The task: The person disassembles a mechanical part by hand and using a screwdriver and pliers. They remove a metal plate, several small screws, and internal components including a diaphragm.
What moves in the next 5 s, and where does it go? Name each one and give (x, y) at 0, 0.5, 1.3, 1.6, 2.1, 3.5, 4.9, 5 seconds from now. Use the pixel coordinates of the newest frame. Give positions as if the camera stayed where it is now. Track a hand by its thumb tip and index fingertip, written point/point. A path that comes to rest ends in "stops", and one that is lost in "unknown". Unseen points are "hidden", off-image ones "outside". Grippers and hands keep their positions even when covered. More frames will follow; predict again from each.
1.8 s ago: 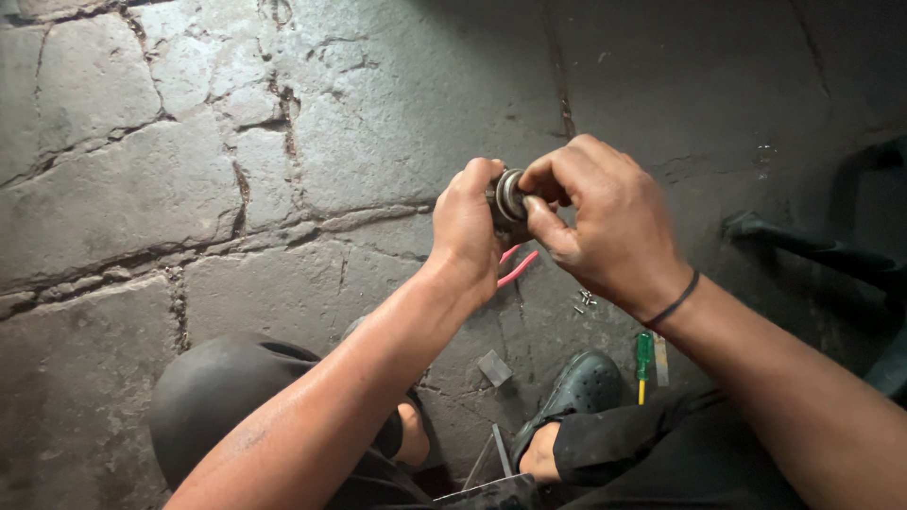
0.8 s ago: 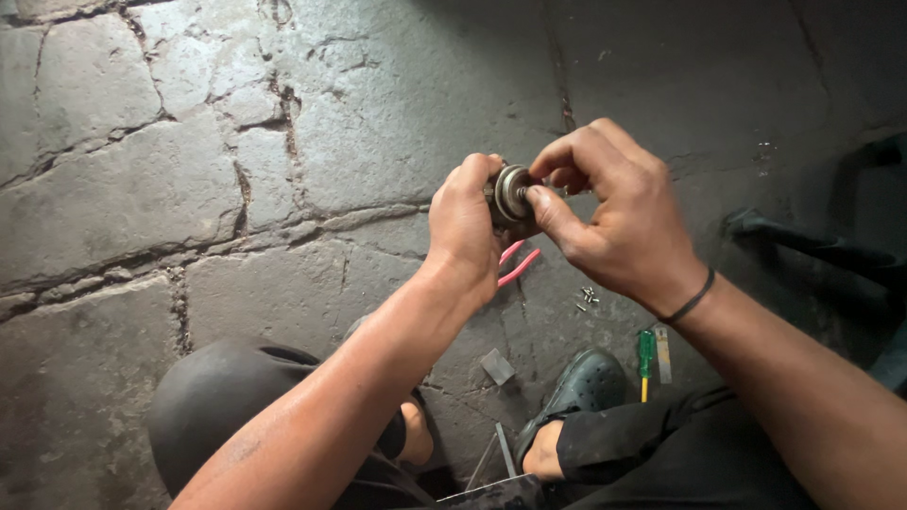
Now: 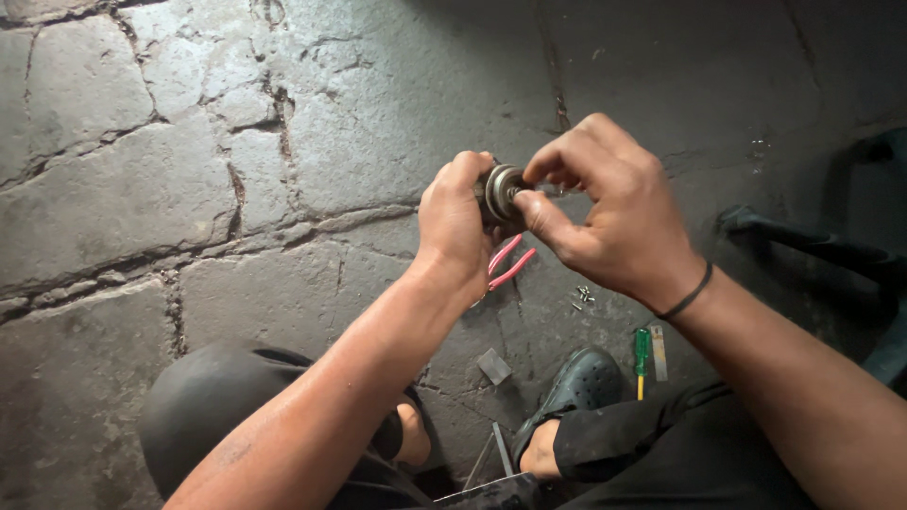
cast metal pump housing: (490, 203) (491, 203) (490, 201) (491, 200) (489, 200) (478, 196) (538, 191) (528, 197)
round metal cap plate: (507, 193) (505, 193) (506, 190) (506, 190) (504, 190) (490, 188) (571, 168) (562, 182)
small centre screw: (513, 193) (513, 193) (515, 190) (516, 189) (514, 189) (585, 194) hidden hidden
left hand: (481, 157)/(492, 163) (482, 155)/(491, 162) (481, 154)/(493, 161) (481, 155)/(490, 159) (480, 154)/(489, 159) (461, 147)/(489, 152) (507, 159)/(528, 171) (500, 158)/(534, 177)
right hand: (528, 197)/(534, 175) (518, 199)/(530, 184) (518, 201)/(530, 180) (519, 199)/(530, 179) (517, 200)/(530, 181) (615, 192)/(593, 174) (564, 182)/(541, 178) (538, 196)/(528, 179)

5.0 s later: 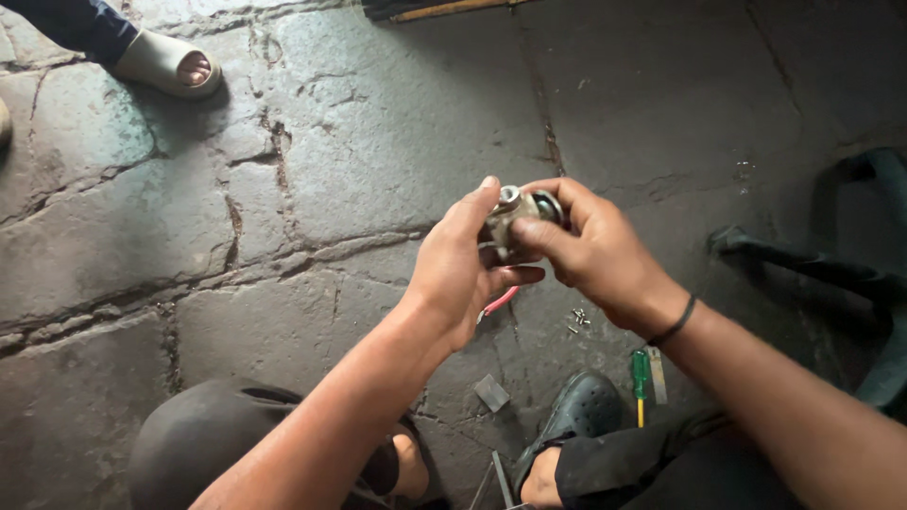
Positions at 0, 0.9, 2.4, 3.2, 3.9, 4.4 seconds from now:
cast metal pump housing: (516, 224) (480, 238) (477, 235) (474, 231) stops
round metal cap plate: (548, 208) (544, 233) (555, 222) (696, 215) (602, 306) (601, 307)
cream plastic sleeve: hidden (490, 242) (485, 237) (479, 233) stops
left hand: (486, 187)/(521, 204) (452, 195)/(518, 203) (449, 196)/(512, 204) (457, 194)/(508, 203) (454, 190)/(502, 203) (453, 194)/(501, 208)
right hand: (525, 223)/(515, 206) (543, 204)/(521, 211) (568, 196)/(550, 193) (684, 231)/(692, 218) (609, 317)/(608, 311) (601, 314)/(604, 310)

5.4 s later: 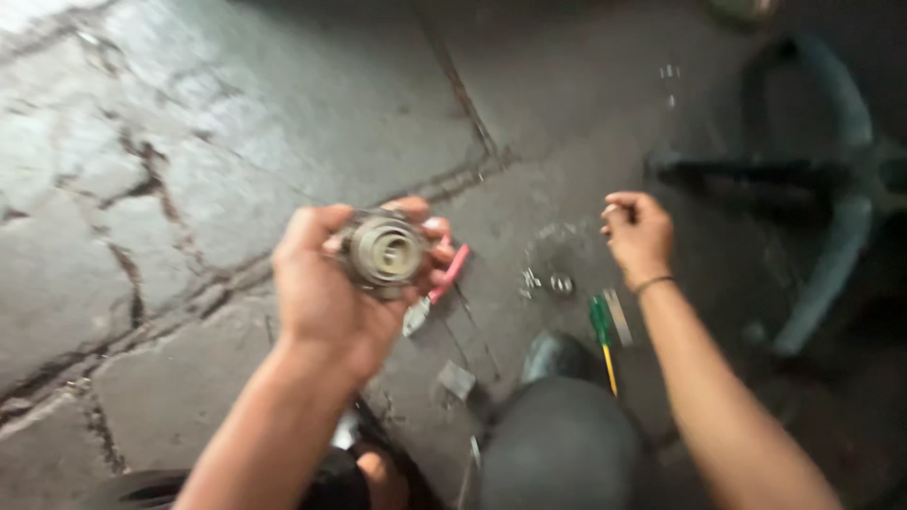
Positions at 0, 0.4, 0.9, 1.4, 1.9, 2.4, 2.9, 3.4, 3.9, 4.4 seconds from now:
cast metal pump housing: (383, 252) (420, 241) (423, 256) (403, 257) (411, 248) (396, 261) (393, 244) (392, 238) (426, 218) (400, 238)
cream plastic sleeve: (393, 255) hidden hidden hidden hidden hidden (586, 290) (570, 311) stops
left hand: (343, 210)/(417, 206) (372, 194)/(448, 186) (384, 201)/(434, 204) (355, 209)/(427, 205) (361, 202)/(430, 207) (350, 211)/(411, 220) (359, 195)/(415, 207) (354, 189)/(421, 206) (369, 154)/(440, 167) (358, 196)/(425, 202)
right hand: (610, 207)/(609, 201) (481, 253)/(472, 219) (436, 286)/(438, 275) (542, 225)/(549, 215) (541, 218)/(520, 204) (666, 120)/(652, 135) (584, 286)/(584, 282) (570, 256)/(572, 252) (616, 154)/(546, 160) (813, 237)/(788, 214)

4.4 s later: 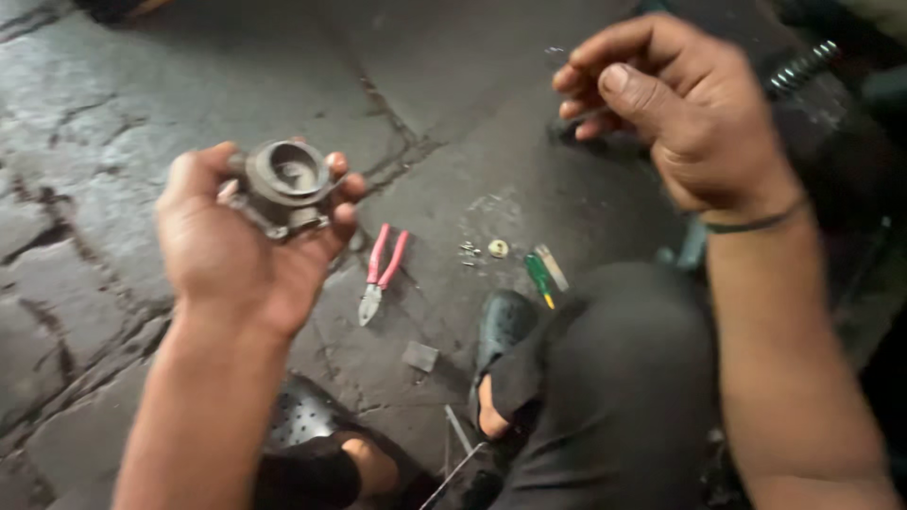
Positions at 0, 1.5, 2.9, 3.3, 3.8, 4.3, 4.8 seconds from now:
green-handled screwdriver: (541, 280) (369, 70) (340, 78) (368, 73) (354, 58) (334, 31) (304, 26)
left hand: (226, 152)/(296, 146) (208, 154)/(260, 123) stops
right hand: (620, 81)/(599, 70) (251, 134)/(258, 103) (244, 150)/(260, 134) (243, 146)/(263, 129) (215, 147)/(236, 126) (218, 128)/(237, 127) (207, 130)/(231, 125)

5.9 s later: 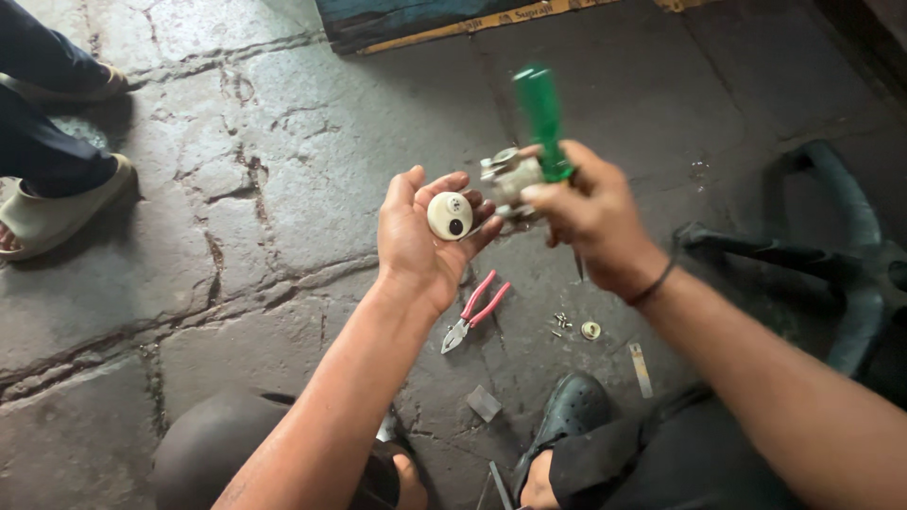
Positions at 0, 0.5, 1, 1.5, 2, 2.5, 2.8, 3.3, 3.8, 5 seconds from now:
cast metal pump housing: (513, 184) (547, 201) (547, 204) (559, 209) (555, 204) (563, 205) (549, 212) (516, 227) (515, 226) (551, 197)
green-handled screwdriver: (550, 149) (569, 148) (561, 153) (558, 151) (554, 151) (545, 153) (546, 155) (529, 167) (527, 166) (574, 141)
white plastic valve disc: (449, 215) (452, 216) (456, 209) (456, 208) (465, 205) (471, 211) (467, 213) (468, 227) (466, 226) (466, 206)
small black rubber O-ring: hidden (538, 200) (536, 203) (545, 208) (541, 204) (550, 208) (535, 215) (508, 226) (506, 223) (461, 192)
left hand: (416, 173)/(461, 178) (438, 193)/(462, 180) (439, 192)/(466, 178) (441, 181)/(467, 177) (454, 192)/(473, 170) (466, 195)/(477, 176) (506, 200)/(495, 188) (504, 227)/(481, 221) (500, 226)/(480, 220) (460, 188)/(472, 159)
right hand: (537, 194)/(524, 164) (587, 179)/(557, 198) (583, 181)/(557, 209) (584, 184)/(537, 202) (575, 180)/(536, 200) (566, 180)/(545, 210) (567, 183)/(535, 209) (541, 195)/(528, 222) (541, 192)/(526, 223) (577, 168)/(563, 197)

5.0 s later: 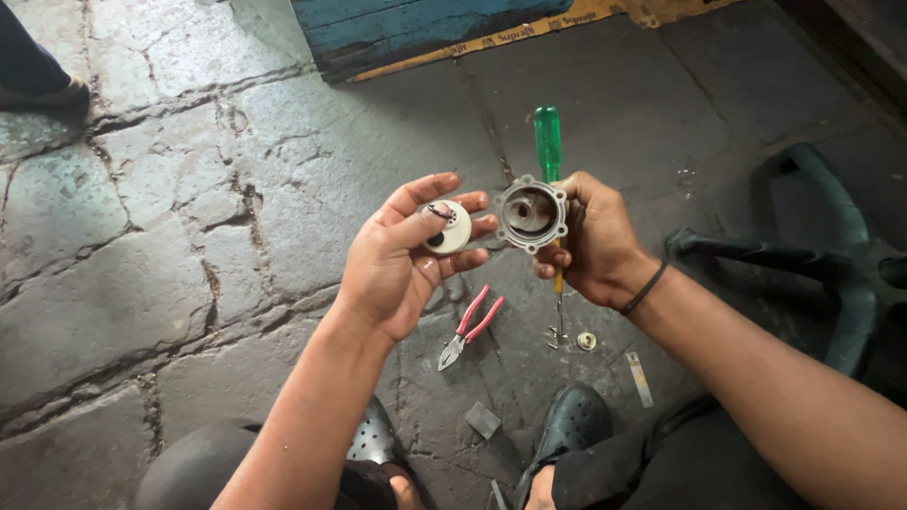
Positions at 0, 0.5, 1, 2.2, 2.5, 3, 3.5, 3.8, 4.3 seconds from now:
cast metal pump housing: (531, 214) (532, 216) (542, 221) (522, 278) (524, 277) (515, 278) stops
green-handled screwdriver: (550, 159) (552, 160) (551, 159) (496, 212) (498, 208) (487, 215) (488, 208) (486, 205) (483, 201)
right hand: (556, 184)/(543, 214) (559, 185)/(541, 214) (565, 181)/(534, 210) (516, 252)/(471, 224) (520, 251)/(471, 220) (511, 256)/(467, 218) (507, 255)/(466, 221) (507, 251)/(462, 209) (511, 245)/(459, 215)

